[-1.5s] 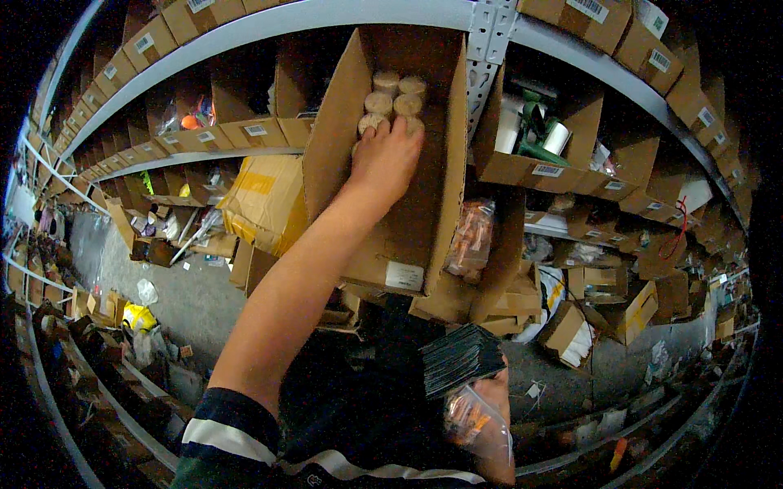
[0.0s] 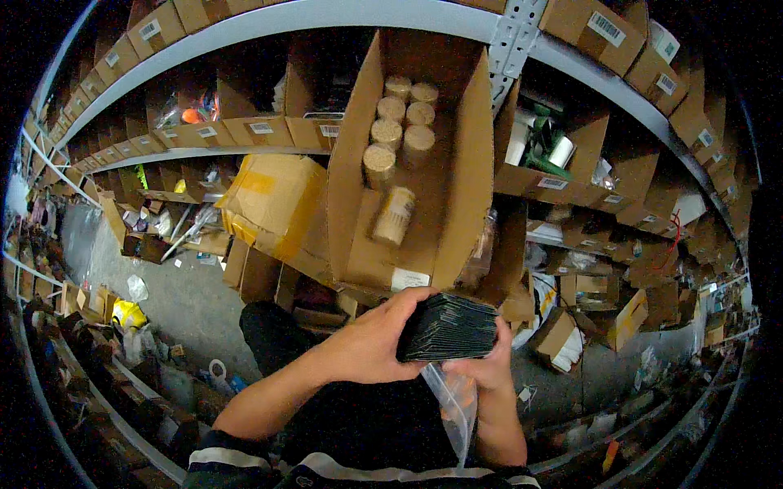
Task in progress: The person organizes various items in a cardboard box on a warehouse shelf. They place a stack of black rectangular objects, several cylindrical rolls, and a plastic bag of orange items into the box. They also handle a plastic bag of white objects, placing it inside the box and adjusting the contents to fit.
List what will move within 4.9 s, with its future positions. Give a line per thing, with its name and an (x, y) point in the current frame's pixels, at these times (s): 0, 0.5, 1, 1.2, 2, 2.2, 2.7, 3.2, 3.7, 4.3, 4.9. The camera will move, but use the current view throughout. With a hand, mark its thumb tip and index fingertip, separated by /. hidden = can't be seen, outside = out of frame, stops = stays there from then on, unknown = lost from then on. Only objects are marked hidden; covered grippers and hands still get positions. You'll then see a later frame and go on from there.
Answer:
stack of black flat packets: (448, 328) (441, 320) (394, 263) (411, 219) (441, 173) (444, 175) (444, 170) (442, 153) (444, 146) (441, 146) hidden
clear zip bag of orange items: (454, 403) (445, 397) (442, 385) (444, 391) (427, 331) (425, 332) stops
open cardboard bin: (410, 181) (410, 181) (410, 181) (410, 181) (416, 164) stops
left hand: (427, 368)/(431, 288) (427, 358)/(415, 284) (413, 302)/(355, 250) (433, 253)/(373, 208) (450, 207)/(415, 155) (446, 218)/(417, 153) (426, 202)/(417, 166) (426, 192)/(419, 165) (426, 183)/(417, 160) (424, 182)/(415, 157) (446, 162)/(457, 129)
right hand: (441, 365)/(466, 306) (432, 357)/(456, 292) (452, 332)/(471, 287) (456, 332)/(469, 295) (440, 270)/(454, 282) (441, 271)/(454, 286) (441, 271)/(453, 284) (439, 271)/(451, 281) (444, 274)/(452, 272) stops

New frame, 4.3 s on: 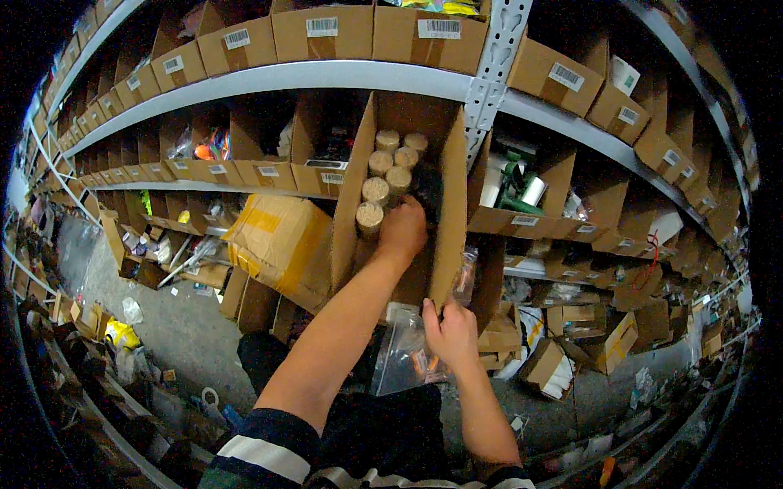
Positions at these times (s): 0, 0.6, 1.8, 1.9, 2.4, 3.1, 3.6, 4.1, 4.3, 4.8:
clear zip bag of orange items: (409, 353) (408, 353) (412, 352) (411, 353) (409, 351) (428, 335) (453, 313) (498, 176) (492, 172) (491, 179)
cylindrical toothpick jar: (380, 256) (380, 256) (380, 256) (380, 256) (388, 259) hidden hidden (398, 218) (398, 217) hidden
left hand: (412, 225)/(404, 202) (430, 207)/(440, 178) (361, 348)/(372, 334) (364, 350)/(374, 335) (387, 293)/(399, 276) (398, 243)/(398, 237) (404, 224)/(408, 212) (406, 241)/(409, 219) (405, 240)/(408, 216) (408, 226)/(409, 209)
right hand: (428, 304)/(436, 306) (427, 302)/(435, 302) (433, 296)/(442, 304) (432, 299)/(442, 306) (432, 299)/(443, 298) (427, 298)/(443, 281) (461, 258)/(479, 231) (422, 186)/(429, 185) (417, 188)/(422, 188) (445, 204)/(437, 196)

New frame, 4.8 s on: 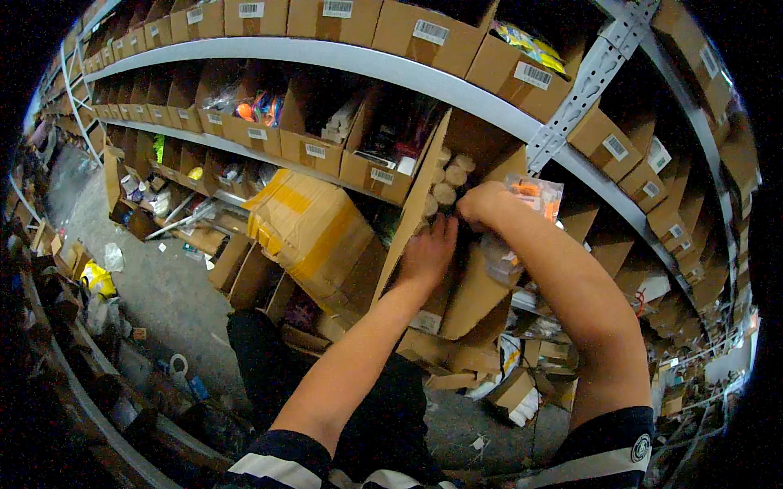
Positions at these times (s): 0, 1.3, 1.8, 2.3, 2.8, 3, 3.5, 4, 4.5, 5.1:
clear zip bag of orange items: (526, 214) (512, 210) (509, 209) (512, 202) (479, 390) (419, 384) (448, 332) (454, 372) (422, 383) (352, 359)
open cardboard bin: (448, 232) (448, 232) (448, 232) (448, 232) (448, 232) (443, 230) (455, 211) (458, 224) stops
cylindrical toothpick jar: hidden (443, 223) (440, 221) (440, 213) (452, 194) stops
left hand: (441, 238)/(445, 223) (438, 236)/(435, 220) (431, 270)/(428, 248) (426, 257)/(426, 228) (427, 255)/(427, 232) (427, 258)/(424, 236) (435, 232)/(431, 214) (449, 234)/(444, 222) (409, 400)/(411, 385) (332, 361)/(332, 348)
right hand: (481, 226)/(473, 216) (458, 226)/(459, 214) (460, 216)/(452, 202) (452, 208)/(452, 193) (462, 334)/(505, 270) (429, 327)/(459, 312) (474, 264)/(477, 271) (481, 315)/(490, 300) (468, 359)/(462, 351) (462, 325)/(463, 324)

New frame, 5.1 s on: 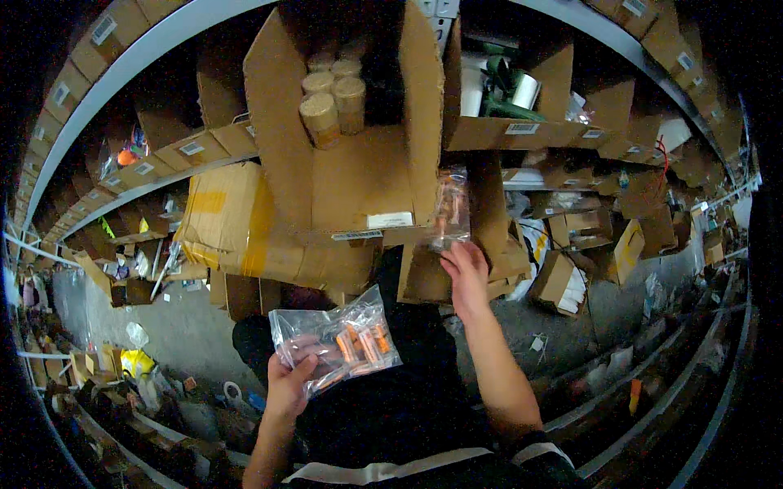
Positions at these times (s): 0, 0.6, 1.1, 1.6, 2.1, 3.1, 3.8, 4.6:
clear zip bag of orange items: (336, 342) (333, 335) (343, 333) (348, 353) (338, 348) stops
clear zip bag of orange items: (451, 210) (470, 286) (386, 351) (370, 362) (362, 356) (355, 358) (351, 360) (358, 361)
cylindrical toothpick jar: hidden hidden hidden hidden hidden (426, 266) (332, 137) (321, 147)
left hand: (314, 356)/(312, 339) (314, 346)/(311, 327) (331, 354)/(312, 324) (326, 369)/(322, 357) (317, 365)/(311, 353) (323, 366)/(316, 354) (323, 365)/(315, 353) (323, 372)/(317, 359)
right hand: (456, 246)/(458, 241) (491, 269)/(484, 271) (407, 342)/(400, 336) (418, 284)/(408, 299) (419, 220)/(442, 203) (413, 318)/(461, 207) (344, 156)/(347, 112) (428, 247)/(450, 227)

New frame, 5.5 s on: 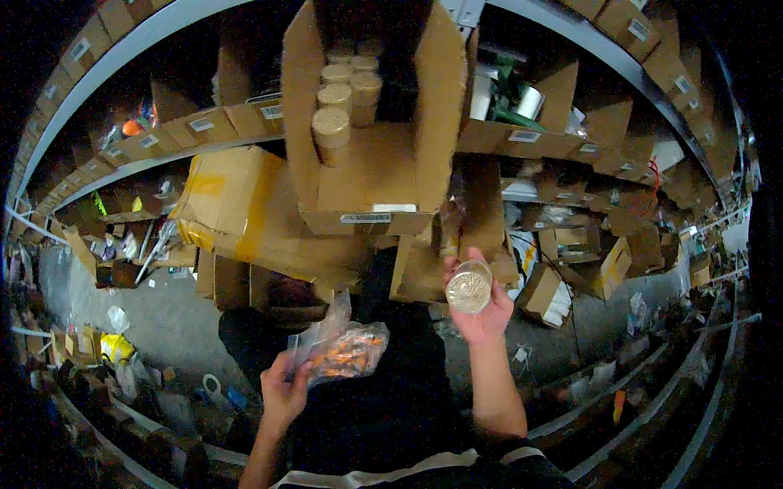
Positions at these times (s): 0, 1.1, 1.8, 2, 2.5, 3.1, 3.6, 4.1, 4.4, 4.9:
cylindrical toothpick jar: (469, 289) (377, 111) (369, 112) stops
cylindrical toothpick jar: hidden hidden hidden hidden hidden (460, 263) (449, 310) (414, 221) (357, 150) (331, 159)
right hand: (494, 283)/(469, 252) (391, 124)/(386, 101) (452, 229)/(443, 200) (451, 270)/(452, 273) (430, 260)/(443, 252) (456, 291)/(468, 256) (483, 306)/(421, 296) (409, 257)/(446, 152) (350, 173)/(366, 123) (363, 183)/(349, 118)

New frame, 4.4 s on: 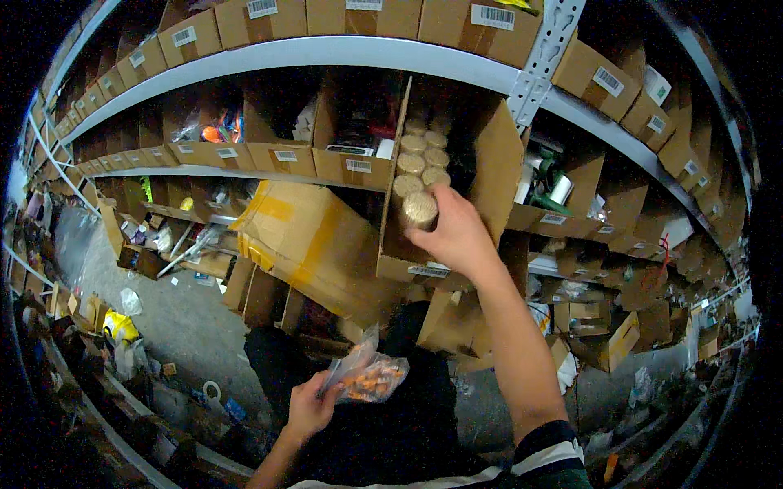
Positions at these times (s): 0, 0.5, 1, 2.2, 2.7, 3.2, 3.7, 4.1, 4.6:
cylindrical toothpick jar: (418, 213) (400, 217) stops
cylindrical toothpick jar: hidden hidden (451, 297) (454, 248) (429, 204) (423, 209) stops
cylindrical toothpick jar: hidden hidden hidden hidden hidden hidden hidden (461, 272) (492, 326)
left hand: (340, 385)/(337, 374) (337, 387)/(334, 375) (336, 387)/(333, 377) (341, 387)/(339, 374) (338, 387)/(335, 375) (336, 384)/(333, 373) (327, 393)/(323, 383) (336, 392)/(332, 381) (338, 389)/(334, 378)
right hand: (411, 231)/(429, 193) (421, 241)/(420, 188) (448, 309)/(454, 311) (478, 281)/(500, 227) (432, 220)/(438, 195) (482, 297)/(481, 291) (459, 281)/(470, 263) (456, 280)/(465, 277) (475, 343)/(497, 309)

